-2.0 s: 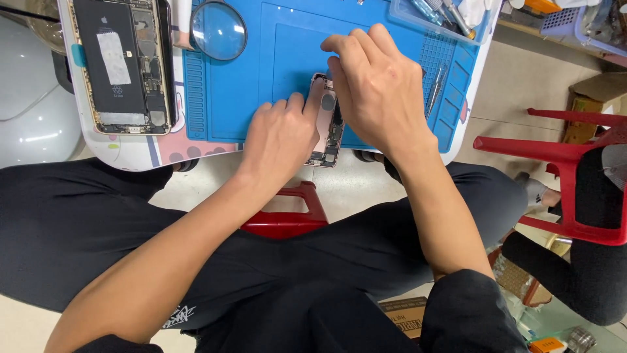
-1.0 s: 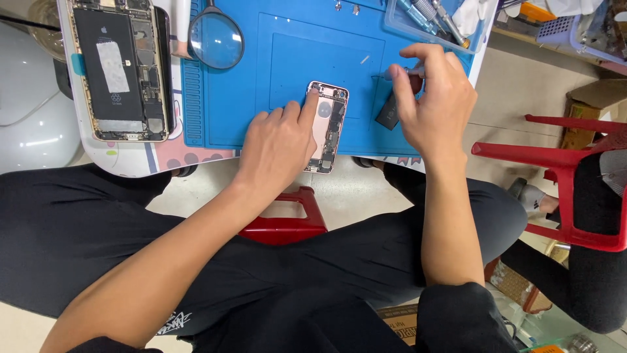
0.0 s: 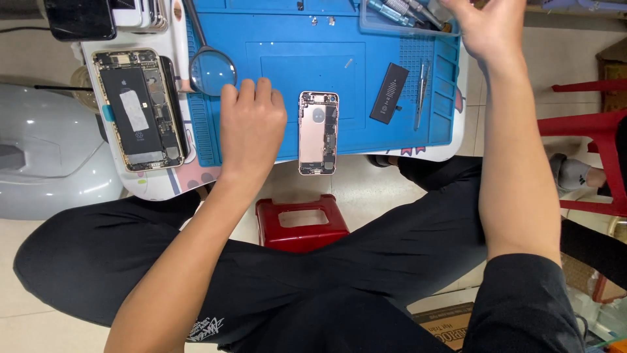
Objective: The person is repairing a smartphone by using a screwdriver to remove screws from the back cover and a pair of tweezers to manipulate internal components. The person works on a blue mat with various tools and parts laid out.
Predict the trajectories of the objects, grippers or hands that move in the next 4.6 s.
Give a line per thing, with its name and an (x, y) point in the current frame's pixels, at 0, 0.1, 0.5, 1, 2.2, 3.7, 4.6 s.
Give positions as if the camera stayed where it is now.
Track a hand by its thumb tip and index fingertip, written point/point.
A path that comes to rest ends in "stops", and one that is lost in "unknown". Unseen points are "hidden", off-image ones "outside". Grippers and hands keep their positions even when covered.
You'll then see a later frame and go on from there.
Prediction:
curved metal tweezers: (421, 95) (421, 95) (421, 95) (421, 102) (384, 152) (373, 149) (371, 150)
left hand: (248, 105)/(266, 117) (255, 104)/(271, 119) (273, 104)/(271, 102) (308, 97)/(305, 105) (326, 112)/(334, 111) (325, 112)/(329, 105) (326, 113)/(331, 106)
right hand: outside outside outside (430, 89)/(431, 80) (359, 127)/(349, 136) (352, 123)/(340, 128) (351, 123)/(339, 129)

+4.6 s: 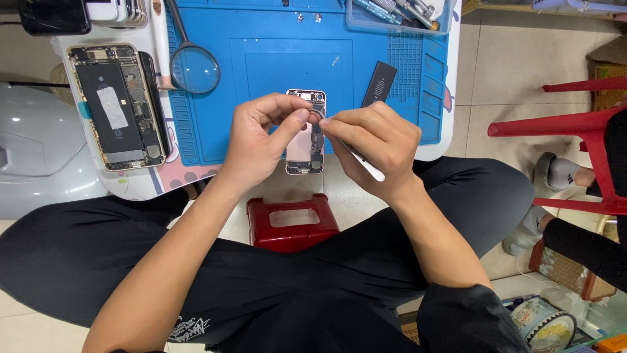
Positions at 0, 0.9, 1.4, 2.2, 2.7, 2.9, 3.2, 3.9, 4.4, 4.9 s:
curved metal tweezers: (353, 150) (336, 113) (323, 109) (323, 108) (331, 106) (349, 100) stops
silver-grey precision screwdriver: hidden hidden hidden hidden hidden hidden hidden outside outside (354, 58)
left hand: (309, 112)/(314, 105) (280, 95)/(285, 92) (288, 91)/(290, 87) (286, 91)/(290, 89) (288, 91)/(290, 87) (285, 90)/(290, 90) (286, 91)/(288, 89) (291, 124)/(291, 107) (294, 125)/(293, 106) (295, 127)/(294, 102)
right hand: (334, 122)/(320, 129) (318, 105)/(314, 99) (312, 104)/(307, 100) (312, 103)/(308, 98) (316, 99)/(313, 93) (362, 79)/(355, 76) (378, 81)/(362, 81) outside outside (337, 69)/(342, 62)

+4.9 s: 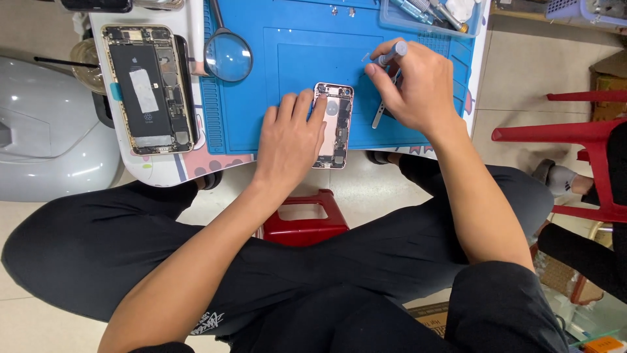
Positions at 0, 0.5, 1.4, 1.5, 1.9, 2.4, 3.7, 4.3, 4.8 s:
silver-grey precision screwdriver: (389, 55) (356, 76) (346, 86) (347, 81) hidden hidden hidden hidden hidden
right hand: (371, 65)/(375, 58) (340, 84)/(341, 77) (330, 86)/(337, 84) (329, 84)/(335, 82) (342, 66)/(331, 65) (330, 69)/(318, 68) (332, 67)/(338, 71) unknown

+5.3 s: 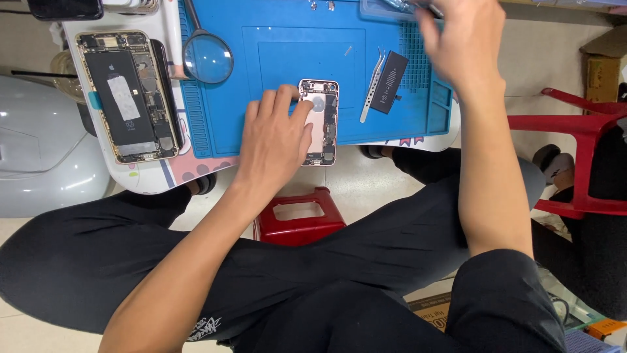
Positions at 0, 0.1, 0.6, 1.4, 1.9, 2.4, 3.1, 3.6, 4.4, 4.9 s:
opened rose-gold phone housing: (317, 123) (318, 123) (315, 124) (319, 117) (318, 119) (320, 116) (326, 103) stops
curved metal tweezers: (373, 86) (373, 86) (393, 86) (374, 82) (368, 85) (371, 80) (335, 116) stops
left hand: (302, 125)/(308, 109) (288, 131)/(304, 128) (284, 146)/(296, 156) (331, 121)/(336, 134) (291, 149)/(294, 93) (288, 130)/(294, 92) (285, 108)/(294, 84) stops

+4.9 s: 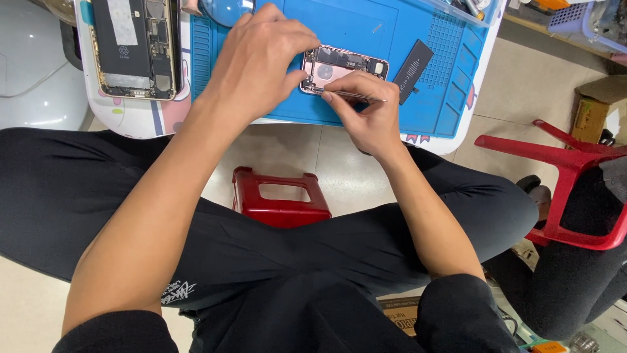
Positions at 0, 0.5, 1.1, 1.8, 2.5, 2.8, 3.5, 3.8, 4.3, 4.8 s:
curved metal tweezers: (349, 94) (348, 94) (350, 93) (455, 71) (451, 61) stops
silver-grey precision screwdriver: hidden hidden hidden hidden outside outside (409, 24) (441, 33) (405, 56) (398, 31)
right hand: (325, 91)/(325, 93) (324, 90)/(324, 93) (327, 89)/(326, 91) (471, 64)/(452, 53) outside outside (396, 22)/(422, 2) (441, 31)/(437, 23) (393, 63)/(414, 34) (384, 26)/(390, 22)

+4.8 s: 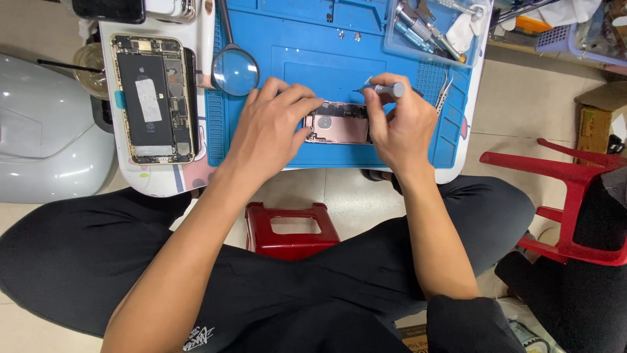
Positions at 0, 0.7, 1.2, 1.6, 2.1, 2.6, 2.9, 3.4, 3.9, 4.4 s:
opened rose-gold phone housing: (339, 123) (339, 122) (339, 121) (340, 123) (341, 124) (341, 124) (340, 122) (335, 117) (334, 115) (321, 116)
silver-grey precision screwdriver: (384, 89) (345, 140) (340, 141) (340, 141) (341, 142) (332, 142) (329, 140) hidden hidden hidden
left hand: (302, 129)/(316, 106) (306, 128)/(318, 93) (305, 127)/(318, 94) (306, 128)/(318, 96) (307, 129)/(318, 96) stops
right hand: (370, 86)/(376, 82) (330, 142)/(329, 133) (325, 143)/(328, 133) (325, 142)/(328, 133) (324, 143)/(327, 133) (318, 141)/(320, 134) (312, 137)/(320, 131) (313, 127)/(318, 128) (314, 126)/(312, 128) (310, 127)/(306, 113)

